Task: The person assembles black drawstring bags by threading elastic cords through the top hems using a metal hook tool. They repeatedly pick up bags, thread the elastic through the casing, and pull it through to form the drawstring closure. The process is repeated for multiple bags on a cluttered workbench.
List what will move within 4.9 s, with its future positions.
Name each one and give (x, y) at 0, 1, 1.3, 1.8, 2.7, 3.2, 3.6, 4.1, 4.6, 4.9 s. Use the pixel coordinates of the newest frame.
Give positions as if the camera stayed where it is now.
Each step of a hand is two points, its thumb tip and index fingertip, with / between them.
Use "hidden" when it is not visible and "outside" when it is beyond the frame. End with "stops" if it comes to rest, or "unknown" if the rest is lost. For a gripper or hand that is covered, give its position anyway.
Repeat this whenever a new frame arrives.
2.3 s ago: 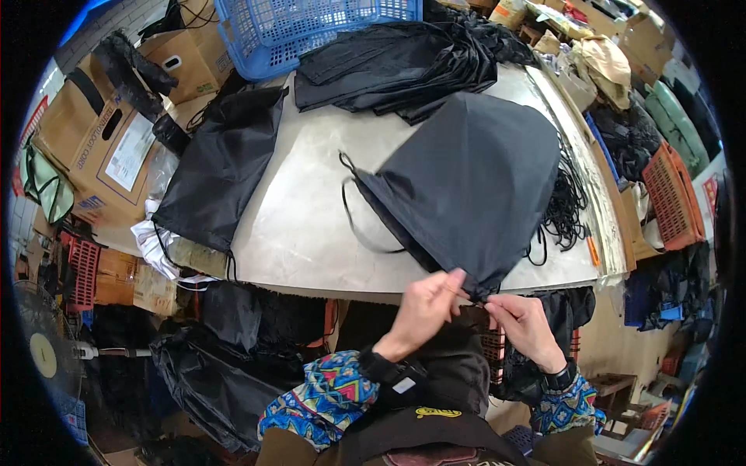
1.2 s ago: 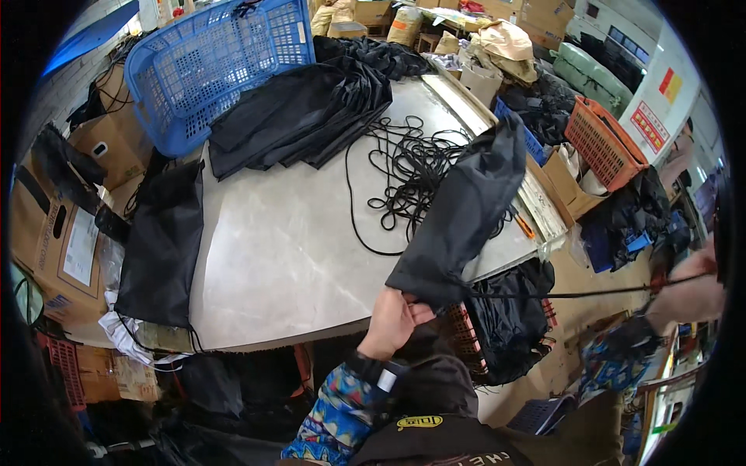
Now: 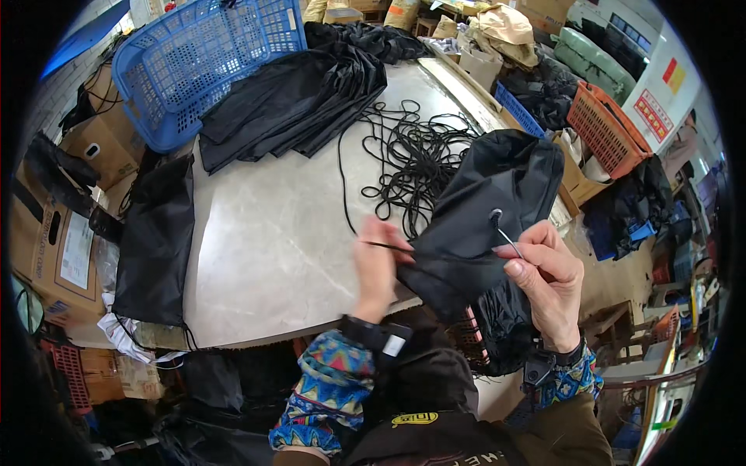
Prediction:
black drawstring bag: (484, 221) (433, 147) (342, 157) (391, 194) (360, 201) (306, 221) stops
thin metal hook tool: (508, 239) (645, 198) (533, 204) (483, 230) (460, 256) (448, 267) (530, 223) (423, 302) (417, 319) (407, 311)
black elastic cord: (385, 246) (238, 222) (265, 278) (321, 229) (309, 324) (212, 311) stops
black elastic cord: hidden (430, 276) (430, 276) (430, 276) (430, 276) (429, 260) (423, 278) (392, 274) (373, 307) (371, 310)
left hand: (382, 231)/(391, 229) (318, 183)/(314, 178) (261, 84)/(270, 90) (443, 299)/(423, 261) (279, 278)/(283, 266) (346, 299)/(345, 282) (265, 326)/(283, 326) (370, 314)/(392, 312) (379, 317)/(391, 308) (374, 317)/(381, 304)
right hand: (499, 271)/(497, 248) (622, 213)/(611, 203) (553, 227)/(545, 219) (464, 238)/(460, 229) (473, 243)/(457, 213) (434, 272)/(441, 268) (527, 226)/(532, 226) (412, 334)/(409, 325) (402, 347)/(408, 341) (420, 335)/(406, 334)

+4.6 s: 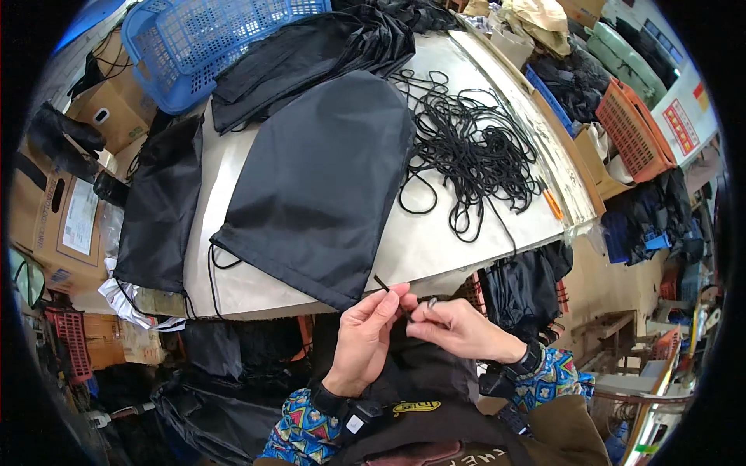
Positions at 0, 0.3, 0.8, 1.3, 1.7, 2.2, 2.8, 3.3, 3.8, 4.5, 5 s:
black drawstring bag: (324, 186) (324, 186) (324, 186) (324, 186) (324, 186) (324, 186) (330, 185) (329, 182) (307, 163) (381, 166) (402, 171)
thin metal hook tool: (431, 304) (423, 295) (412, 306) (410, 312) (428, 335) (510, 301) (377, 286) (403, 300) (406, 296) (350, 255) (344, 230)
black elastic cord: (212, 277) (212, 277) (212, 277) (212, 277) (212, 277) (212, 277) (212, 277) (212, 277) (244, 223) (302, 143) (273, 238)
black elastic cord: (387, 288) (385, 291) (392, 298) (388, 305) (395, 319) (399, 265) (379, 290) (395, 295) (403, 294) (457, 283) (230, 166)
left hand: (391, 297)/(406, 289) (386, 297)/(394, 284) (391, 307)/(398, 296) (393, 313)/(401, 293) (400, 310)/(414, 301) (428, 325)/(427, 308) (350, 290)/(358, 306) (359, 276)/(363, 285) (249, 256)/(267, 276) (390, 284)/(395, 307) (400, 256)/(401, 258)
right hand: (412, 333)/(419, 326) (433, 323)/(419, 319) (433, 320)/(424, 309) (435, 322)/(426, 312) (453, 351)/(447, 343) (510, 319)/(500, 327) (389, 304)/(391, 293) (412, 312)/(422, 310) (451, 309)/(441, 294) (426, 311)/(424, 298) (437, 299)/(440, 289)

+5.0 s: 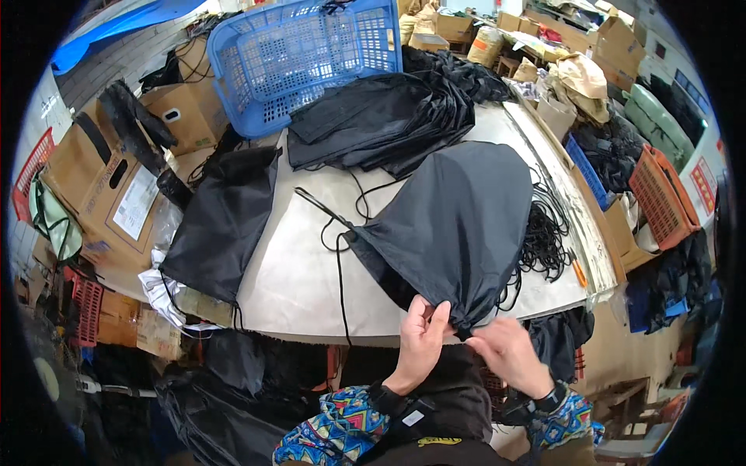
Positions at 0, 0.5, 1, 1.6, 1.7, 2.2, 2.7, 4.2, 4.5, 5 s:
black drawstring bag: (455, 233) (558, 257) (447, 246) (439, 248) (439, 248) (451, 242) (452, 243) (468, 236) (495, 247) (471, 282)
thin metal hook tool: (402, 277) (684, 336) (563, 299) (438, 287) (438, 287) (454, 336) (445, 351) (466, 351) (578, 352) hidden
black elastic cord: (340, 274) (454, 326) (347, 297) (347, 300) (347, 300) (347, 300) (347, 300) hidden hidden hidden
black elastic cord: (321, 206) (626, 336) (508, 303) (433, 292) (433, 292) (453, 335) (440, 347) (365, 188) (515, 235) hidden
left hand: (448, 305)/(448, 307) (463, 323)/(460, 316) (331, 384)/(339, 376) (385, 355)/(386, 354) (387, 349)/(389, 348) (423, 327)/(428, 332) (429, 329)/(429, 335) (455, 322)/(451, 340) (472, 341)/(466, 344) (364, 324)/(329, 301)
right hand: (472, 344)/(476, 336) (684, 340)/(676, 325) (561, 312)/(552, 304) (450, 300)/(450, 290) (450, 300)/(448, 291) (468, 355)/(465, 333) (463, 367)/(458, 351) (472, 363)/(471, 368) (524, 290)/(526, 261) unknown

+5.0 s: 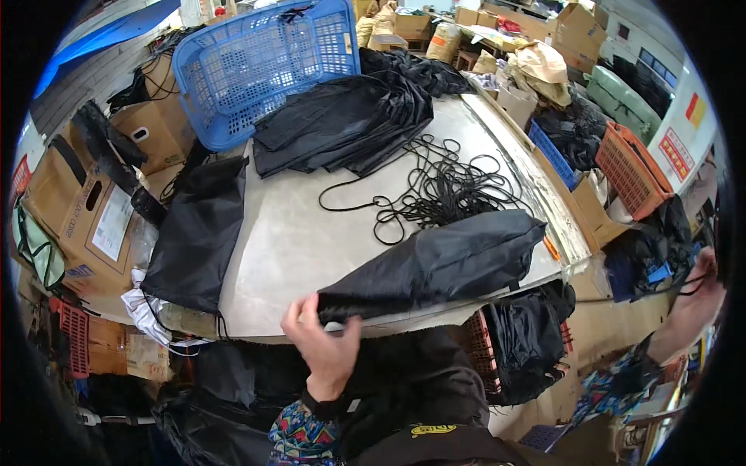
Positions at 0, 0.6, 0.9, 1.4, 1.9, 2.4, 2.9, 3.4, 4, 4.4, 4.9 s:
black drawstring bag: (443, 266) (330, 217) (333, 247) (345, 257) (198, 233) (169, 236) (188, 237) stops
thin metal hook tool: (703, 268) (591, 226) (554, 240) (409, 336) (440, 326) (482, 278) (479, 229) (451, 301) (415, 361) (426, 333) (424, 335)
black elastic cord: hidden hidden (241, 282) (255, 282) (165, 320) hidden hidden hidden hidden hidden hidden
black elastic cord: (694, 283) (571, 305) (465, 306) (316, 290) (229, 328) hidden hidden hidden hidden hidden hidden
black elastic cord: (326, 200) (326, 200) (326, 200) (326, 200) (326, 200) (326, 200) (338, 181) (413, 268) (416, 286) stops
tangled pile of black cords: (452, 192) (452, 192) (452, 192) (452, 192) (452, 192) (452, 192) (456, 185) (478, 193) stops
left hand: (345, 316)/(309, 295) (215, 261)/(227, 251) (304, 311)/(304, 301) (287, 323)/(293, 308) (136, 279)/(127, 290) (184, 211)/(184, 193) (354, 221)/(350, 212) (391, 318)/(401, 317) (405, 325)/(414, 318) (407, 336)/(412, 332) (407, 337)/(413, 332)

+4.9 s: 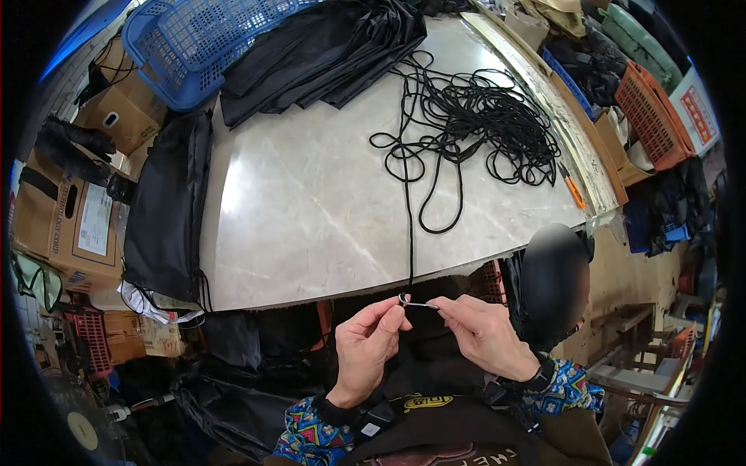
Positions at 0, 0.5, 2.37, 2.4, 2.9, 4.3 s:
black drawstring bag: hidden hidden (389, 206) (390, 208) (396, 204) (385, 179)
thin metal hook tool: (420, 304) (414, 377) (450, 257) (452, 266) (424, 296) (423, 289)
black elastic cord: (410, 245) (381, 272) (448, 260) (453, 262) (449, 287) (452, 252)
left hand: (397, 309)/(405, 302) (389, 227)/(394, 226) (340, 297)/(345, 306) (341, 296)/(344, 302) (402, 308)/(407, 311) (399, 274)/(405, 272)
right hand: (449, 320)/(437, 300) (455, 372)/(440, 365) (466, 280)/(463, 265) (460, 292)/(459, 277) (427, 316)/(430, 311) (449, 311)/(440, 294)

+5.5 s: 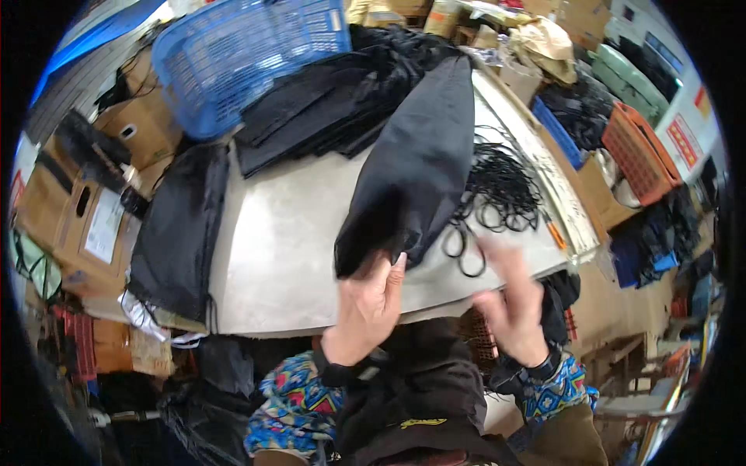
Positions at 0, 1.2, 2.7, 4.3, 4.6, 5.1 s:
black drawstring bag: (410, 175) (399, 211) (385, 202) (485, 238) (445, 198) (455, 186)
thin metal hook tool: hidden (429, 304) (416, 316) (678, 316) (661, 281) (633, 241)
black elastic cord: (463, 245) (437, 308) (402, 306) (625, 305) (574, 274) (597, 311)
left hand: (403, 260)/(401, 252) (419, 304)/(418, 310) (352, 274)/(357, 292) (415, 275)/(430, 273) (370, 249)/(382, 239) (420, 238)/(429, 208)
right hand: (465, 298)/(488, 240) (434, 316)/(429, 306) (456, 339)/(452, 332) unknown

